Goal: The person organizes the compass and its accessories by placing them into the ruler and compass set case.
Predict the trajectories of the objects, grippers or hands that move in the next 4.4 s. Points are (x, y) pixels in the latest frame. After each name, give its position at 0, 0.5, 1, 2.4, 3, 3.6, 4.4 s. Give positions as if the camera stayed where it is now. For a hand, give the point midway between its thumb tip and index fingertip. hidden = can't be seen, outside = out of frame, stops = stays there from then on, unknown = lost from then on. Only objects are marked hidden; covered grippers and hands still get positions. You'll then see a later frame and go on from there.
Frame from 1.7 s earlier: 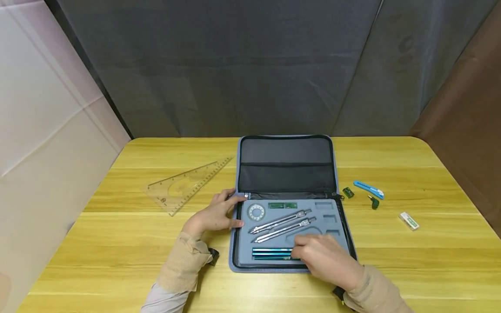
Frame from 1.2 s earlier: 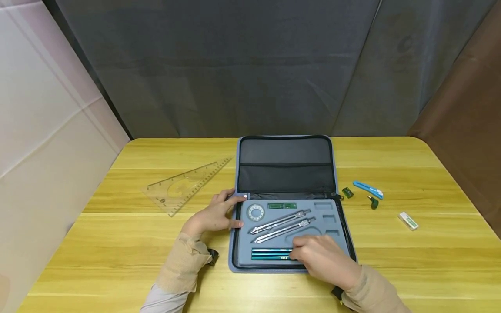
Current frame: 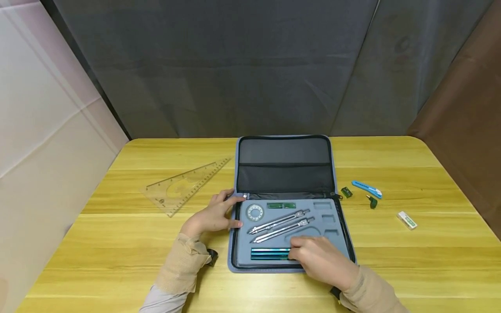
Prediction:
right hand: (285, 256) (289, 243) (314, 212) (334, 191) (334, 194) (335, 195) (339, 194)

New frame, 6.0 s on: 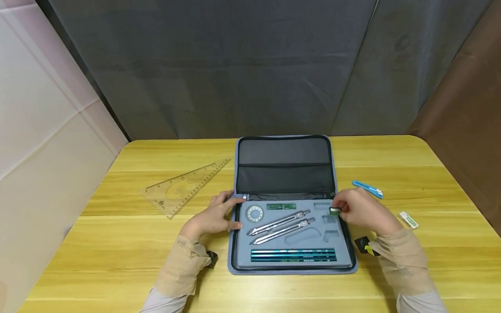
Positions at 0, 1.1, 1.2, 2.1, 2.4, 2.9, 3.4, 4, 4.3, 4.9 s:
green pencil sharpener: (335, 210) (330, 218) stops
right hand: (326, 209) (319, 218) (319, 218) (317, 219) (318, 219) (318, 219) (320, 216) (320, 216) (320, 212) (340, 202)

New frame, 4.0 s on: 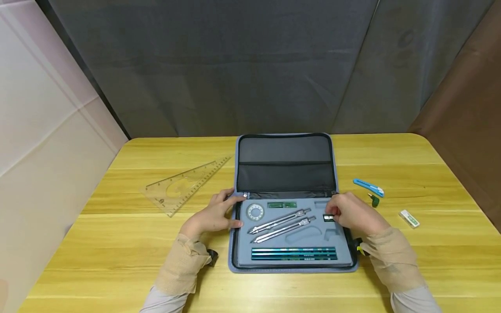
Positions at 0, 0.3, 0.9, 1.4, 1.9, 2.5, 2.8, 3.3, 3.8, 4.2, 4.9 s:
green angled compass attachment: (375, 200) (375, 200) (375, 200) (375, 200) (375, 199) (374, 199) (375, 198) (375, 198) (374, 197) (367, 198) (352, 206)
right hand: (321, 214) (321, 211) (341, 200) (351, 198) (355, 197) (357, 199) (357, 199) (358, 200) (356, 197) (352, 198) (339, 205)

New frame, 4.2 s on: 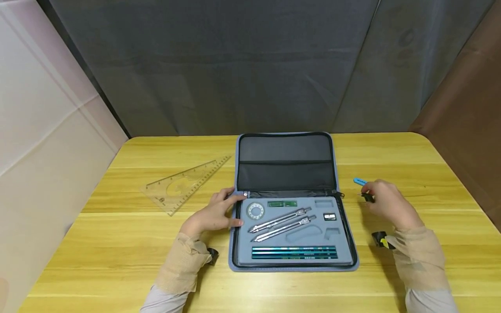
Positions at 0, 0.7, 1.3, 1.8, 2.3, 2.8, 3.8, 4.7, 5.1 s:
green angled compass attachment: (368, 197) (353, 205) (346, 213) (339, 220) (334, 226) (333, 229) stops
right hand: (352, 197) (340, 204) (334, 211) (329, 219) (326, 224) (327, 226) stops

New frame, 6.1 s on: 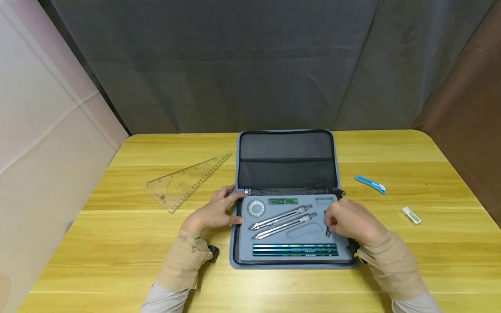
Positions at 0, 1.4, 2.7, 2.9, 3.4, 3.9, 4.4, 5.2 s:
white eraser with green label: (411, 216) (411, 216) (411, 216) (411, 216) (411, 216) (410, 212) (409, 212) (393, 204)
right hand: (320, 228) (331, 216) (390, 203) (394, 203) (392, 210) (392, 213) (393, 214) (375, 205)

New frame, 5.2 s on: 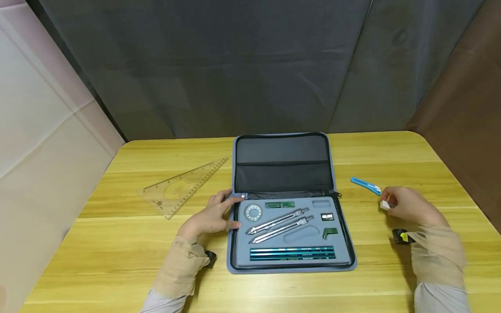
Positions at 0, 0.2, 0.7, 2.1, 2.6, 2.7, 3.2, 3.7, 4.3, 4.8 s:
white eraser with green label: (387, 205) (383, 204) (370, 203) (337, 200) (329, 200) (327, 200) (324, 202) stops
right hand: (371, 206) (365, 205) (353, 203) (322, 200) (313, 201) stops

